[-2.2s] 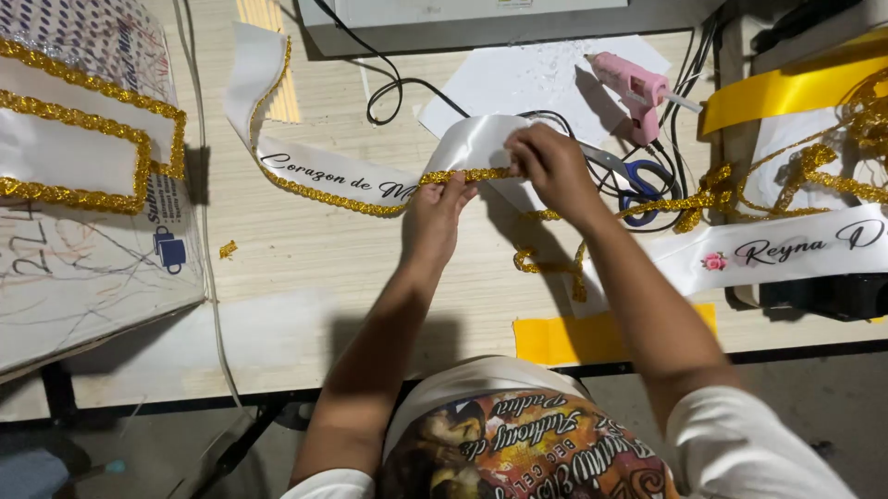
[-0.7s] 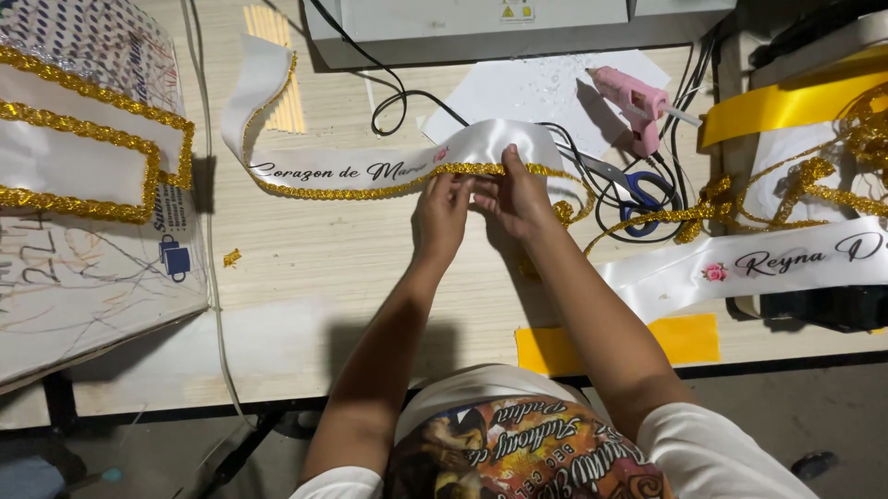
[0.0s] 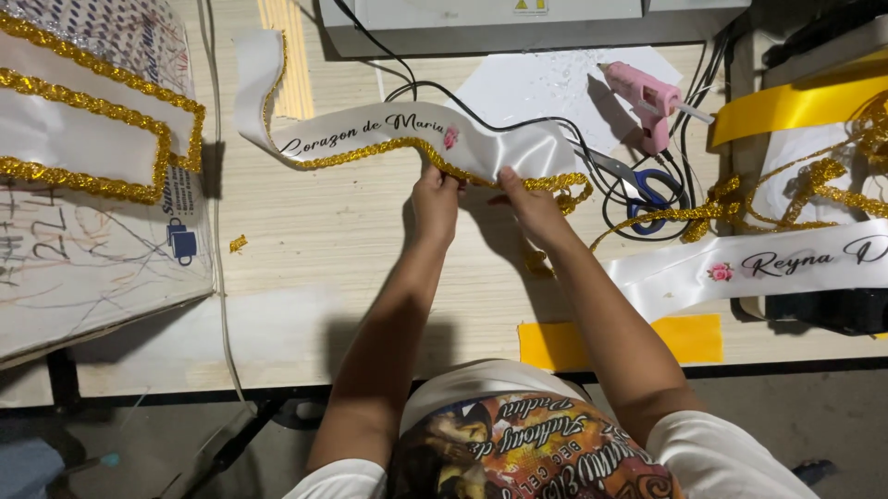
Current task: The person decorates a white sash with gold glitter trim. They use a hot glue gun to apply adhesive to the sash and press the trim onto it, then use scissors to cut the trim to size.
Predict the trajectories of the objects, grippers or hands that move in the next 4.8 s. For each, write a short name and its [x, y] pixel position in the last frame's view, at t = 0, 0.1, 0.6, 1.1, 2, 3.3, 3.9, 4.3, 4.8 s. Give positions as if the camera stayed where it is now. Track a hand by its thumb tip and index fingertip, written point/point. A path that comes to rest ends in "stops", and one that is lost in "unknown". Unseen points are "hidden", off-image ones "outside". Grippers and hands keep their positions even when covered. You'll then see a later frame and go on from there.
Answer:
white "Corazon de Maria" sash: [400, 125] [399, 111] [428, 146] [433, 142] [430, 137] [423, 131] [454, 146] stops
gold glitter trim: [475, 179] [471, 181] [498, 166] [493, 158] [463, 173] [490, 160] [513, 172] [513, 165] [513, 165]
left hand: [457, 175]/[462, 165] [452, 172]/[451, 155] [486, 193]/[479, 186] [480, 166]/[482, 169] [456, 162]/[450, 152] [470, 157]/[480, 166] [497, 175]/[501, 180] [475, 163]/[479, 172] [473, 160]/[477, 170]
right hand: [507, 173]/[493, 205] [498, 174]/[488, 204] [546, 138]/[512, 153] [539, 138]/[499, 144] [482, 160]/[475, 178] [512, 187]/[510, 191] [548, 170]/[547, 175] [549, 174]/[554, 175] [552, 165]/[548, 174]

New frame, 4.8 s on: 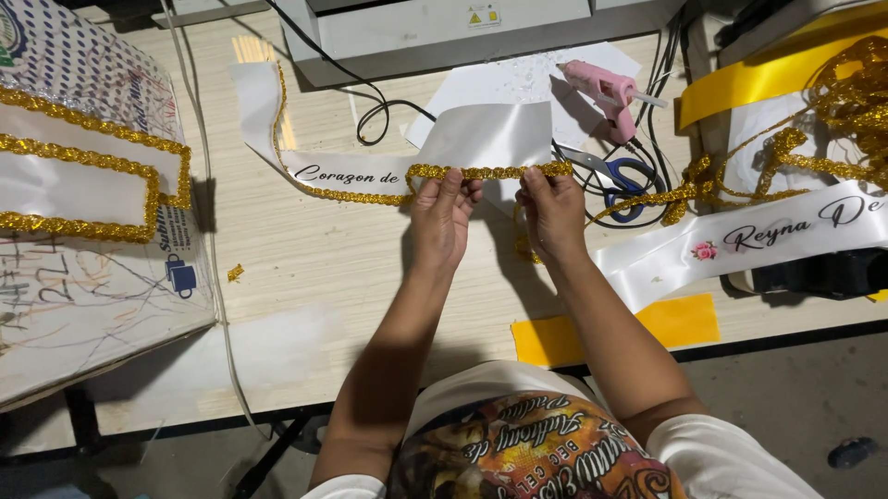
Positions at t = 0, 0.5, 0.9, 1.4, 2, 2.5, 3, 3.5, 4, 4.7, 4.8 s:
white "Corazon de Maria" sash: [427, 159] [427, 161] [425, 161] [424, 162] [415, 159] [409, 163] [409, 146] [416, 148] [401, 135] [410, 137] [410, 142]
gold glitter trim: [493, 173] [493, 172] [494, 176] [493, 174] [496, 173] [497, 166] [502, 167] [503, 166] [480, 164] [467, 167] [467, 168]
left hand: [453, 173]/[458, 182] [457, 174]/[463, 179] [456, 177]/[460, 181] [436, 166]/[451, 166] [456, 172]/[460, 173] [451, 168]/[459, 176] [460, 169]/[457, 170] [457, 166]/[460, 165] [359, 155]/[367, 154] [253, 164]/[254, 160] [236, 167]/[238, 164]
right hand: [531, 170]/[528, 178] [530, 170]/[530, 177] [539, 165]/[532, 175] [547, 167]/[542, 175] [552, 165]/[548, 174] [570, 160]/[568, 165] [571, 162]/[567, 168] [576, 160]/[571, 171] [615, 162]/[613, 170] [656, 149]/[648, 154] [656, 144]/[652, 150]

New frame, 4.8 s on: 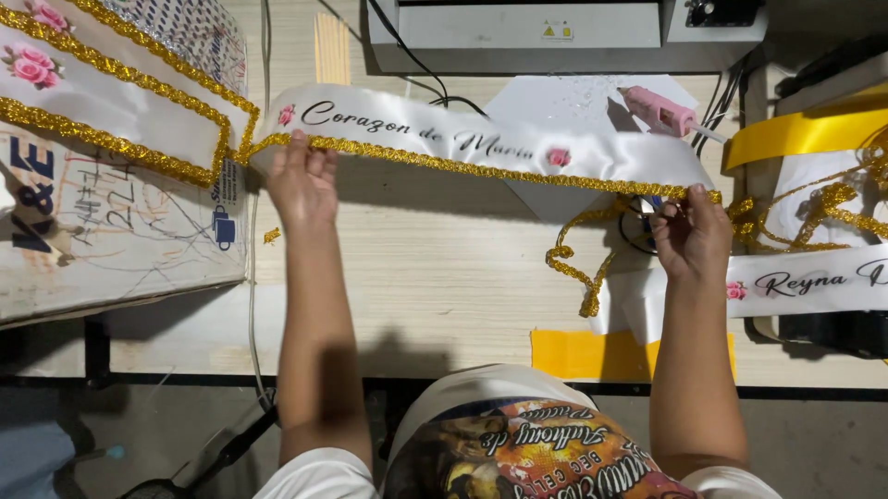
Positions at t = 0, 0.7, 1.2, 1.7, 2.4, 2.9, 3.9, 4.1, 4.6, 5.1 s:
white "Corazon de Maria" sash: [465, 141] [436, 146] [439, 176] [439, 171] [436, 170] [452, 179] [471, 200] [472, 200] [453, 198] [442, 213]
gold glitter trim: [513, 176] [484, 180] [483, 202] [483, 199] [486, 198] [504, 195] [516, 189] [516, 189] [487, 168] [464, 166]
left hand: [297, 134]/[298, 132] [286, 134]/[289, 137] [315, 202]/[310, 202] [426, 213]/[422, 188] [414, 202]/[408, 178] [425, 191]/[422, 187] [451, 208]/[448, 199] [452, 212]/[451, 202] [423, 212]/[421, 205] [422, 225]/[422, 201]
right hand: [698, 186]/[692, 192] [623, 191]/[614, 202] [616, 202]/[599, 209] [610, 208]/[594, 216] [612, 207]/[599, 215] [636, 181]/[623, 188] [695, 189]/[682, 196] [697, 190]/[685, 196] [659, 204]/[653, 216] [659, 136]/[682, 135]

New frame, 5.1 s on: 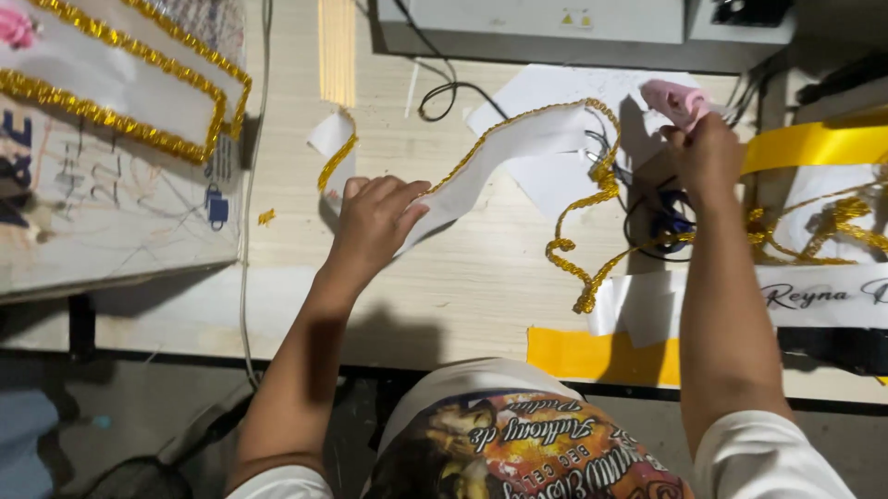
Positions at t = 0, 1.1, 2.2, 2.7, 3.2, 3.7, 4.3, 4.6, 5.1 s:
white "Corazon de Maria" sash: [447, 201] [450, 244] [461, 244] [459, 230] [460, 206] [468, 194] [465, 196] [465, 198] [469, 209]
gold glitter trim: [472, 152] [488, 212] [487, 214] [468, 206] [481, 189] [496, 181] [504, 178] stops
pink hot glue gun: [676, 103] [548, 252] [558, 254] [554, 251] [544, 229] [555, 216] [548, 222] [547, 221] [540, 236]
left hand: [425, 212]/[427, 188] [441, 249]/[435, 240] [434, 254]/[447, 248] [438, 243]/[444, 238] [433, 215]/[445, 210] [446, 205]/[457, 205] stops
right hand: [668, 131]/[691, 131] [567, 282]/[565, 266] [574, 289]/[574, 270] [569, 283]/[567, 261] [557, 262]/[558, 244] [564, 251]/[563, 237] [559, 255]/[556, 237] [559, 256]/[556, 241] [560, 273]/[555, 237]

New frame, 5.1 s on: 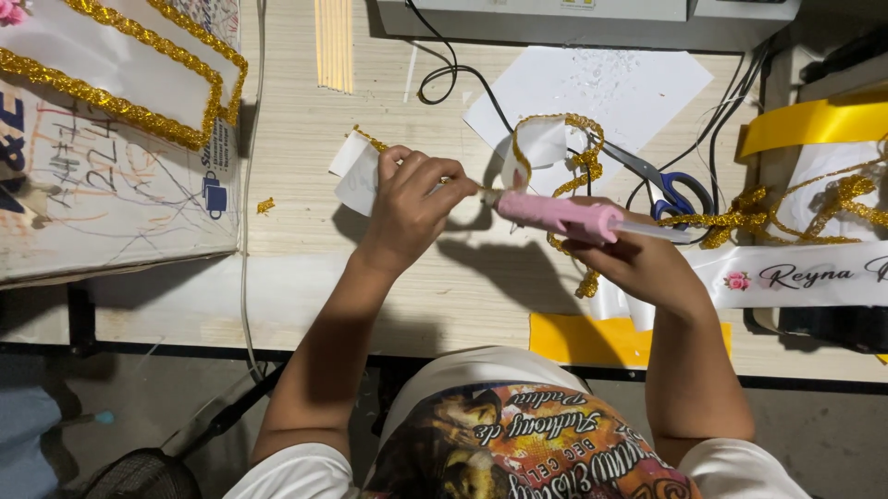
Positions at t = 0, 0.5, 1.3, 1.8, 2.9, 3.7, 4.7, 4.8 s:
white "Corazon de Maria" sash: [483, 190] [482, 177] [478, 207] [478, 215] [477, 216] [483, 215] stops
gold glitter trim: [523, 161] [501, 157] [487, 192] [479, 195] [481, 199] [482, 198] [490, 197] [490, 196]
pink hot glue gun: [558, 216] [709, 99] [666, 95] stops
left hand: [460, 186]/[474, 187] [460, 184]/[459, 169] [469, 205]/[464, 193] [470, 206]/[462, 199] [475, 206]/[470, 201] [479, 204]/[475, 199] stops
right hand: [575, 255]/[569, 219] [687, 129]/[702, 109] [485, 214]/[486, 183] [488, 202]/[503, 197] [487, 207]/[493, 199] [494, 207]/[501, 195] [497, 202]/[502, 194] [497, 200]/[503, 193]

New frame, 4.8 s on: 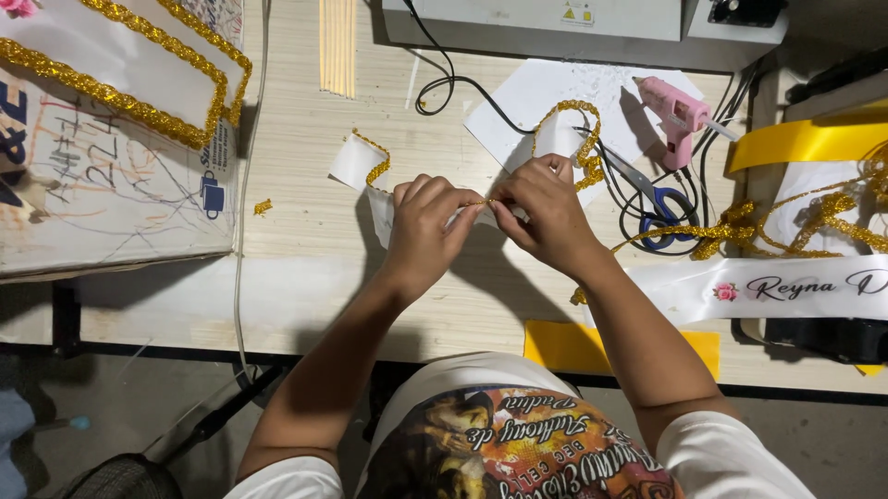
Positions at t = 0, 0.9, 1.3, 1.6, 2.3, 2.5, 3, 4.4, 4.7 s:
white "Corazon de Maria" sash: [483, 216] [487, 213] [495, 210] [495, 199] [438, 168] [447, 143] [462, 128] [367, 140] [346, 131]
gold glitter trim: [488, 201] [487, 201] [496, 193] [502, 181] [467, 146] [475, 118] [490, 110] [403, 143] [371, 151]
left hand: [479, 210]/[476, 204] [484, 207]/[480, 201] [485, 204]/[483, 194] [476, 202]/[475, 185] [327, 161]/[338, 134] [296, 153]/[299, 122] [271, 145]/[277, 116] unknown
right hand: [495, 205]/[501, 199] [495, 203]/[504, 198] [505, 193]/[512, 183] [520, 186]/[523, 161] [573, 154]/[574, 103] [614, 117]/[620, 65] [672, 105]/[690, 60] [496, 161]/[497, 105] [547, 141]/[556, 105]

